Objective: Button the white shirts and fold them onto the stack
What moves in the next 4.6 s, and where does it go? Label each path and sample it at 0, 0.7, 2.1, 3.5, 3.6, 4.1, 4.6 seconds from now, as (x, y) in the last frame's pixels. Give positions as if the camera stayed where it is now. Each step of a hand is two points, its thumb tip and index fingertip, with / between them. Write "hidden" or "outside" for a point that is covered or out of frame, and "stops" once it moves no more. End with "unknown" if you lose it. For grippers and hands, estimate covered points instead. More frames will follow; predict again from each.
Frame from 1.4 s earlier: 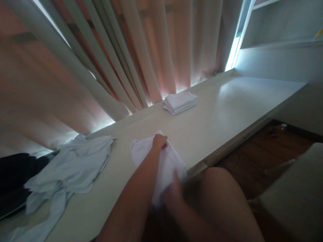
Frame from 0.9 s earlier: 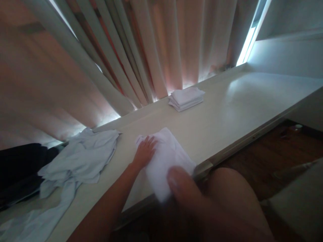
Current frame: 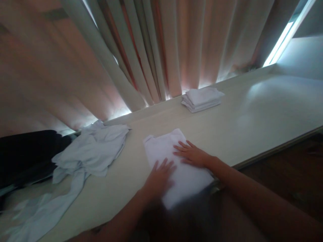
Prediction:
white shirt: (178, 168) (175, 172) (157, 167) (157, 168) (157, 168) (167, 169) (194, 183)
left hand: (172, 181)/(176, 166) (150, 189)/(157, 173) (136, 164)/(137, 175) (149, 166)/(147, 156) (149, 165)/(147, 155) (155, 172)/(148, 167) (175, 189)/(175, 188)
right hand: (182, 163)/(174, 155) (199, 169)/(181, 162) (171, 159)/(172, 157) (162, 169)/(165, 154) (162, 168)/(165, 154) (187, 185)/(186, 186) (203, 218)/(190, 200)

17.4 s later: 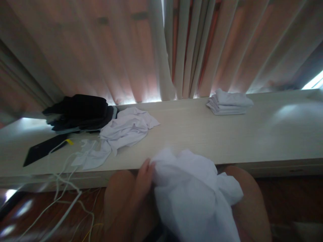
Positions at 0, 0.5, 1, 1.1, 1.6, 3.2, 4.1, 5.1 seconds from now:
white shirt: (194, 195) (199, 182) (167, 178) (167, 180) (162, 182) (166, 196) (151, 201) (164, 180)
left hand: (157, 170)/(158, 165) (159, 161)/(159, 153) (152, 152)/(159, 153) (155, 158)/(162, 160) (148, 163)/(150, 164) (145, 174)/(142, 184) (136, 187)/(132, 189) (133, 162)/(129, 167)

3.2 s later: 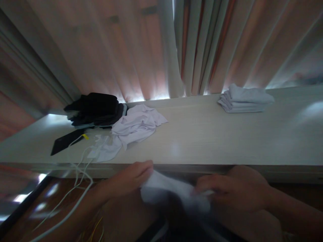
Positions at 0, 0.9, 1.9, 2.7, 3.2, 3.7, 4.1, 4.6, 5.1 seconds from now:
white shirt: (174, 192) (159, 195) (172, 177) (181, 167) (189, 187) (200, 184) (180, 156) (167, 137) (175, 147)
left hand: (153, 169)/(150, 178) (145, 181)/(141, 182) (142, 157)/(138, 162) (144, 153)/(140, 155) (157, 161)/(162, 163) (189, 162)/(191, 162) (168, 120)/(167, 126) (167, 80)/(164, 89) (177, 121)/(179, 124)
right hand: (213, 195)/(197, 193) (174, 193)/(167, 194) (197, 168)/(203, 171) (227, 149)/(230, 150) (219, 147)/(216, 152) (184, 146)/(187, 142) (196, 160)/(183, 129) (174, 98)/(188, 88) (178, 132)/(178, 129)

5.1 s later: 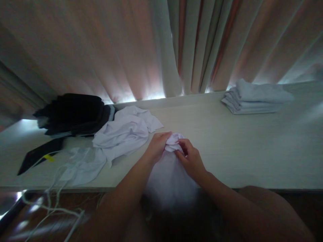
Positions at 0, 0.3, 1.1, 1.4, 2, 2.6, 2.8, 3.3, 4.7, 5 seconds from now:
left hand: (174, 134)/(176, 138) (169, 146)/(169, 136) (169, 150)/(168, 149) (170, 149)/(169, 153) (171, 153)/(172, 154) (171, 148)/(172, 153) (172, 150)/(172, 154) (174, 152)/(172, 156) (175, 155)/(176, 157) (175, 156)/(173, 161)
right hand: (176, 150)/(175, 144) (176, 144)/(175, 148) (182, 144)/(186, 137) (179, 147)/(180, 147) (175, 154)/(173, 152) (176, 159)/(170, 152) (175, 157)/(172, 151) (177, 154)/(176, 154) (178, 156)/(177, 157) (177, 158)/(177, 160)

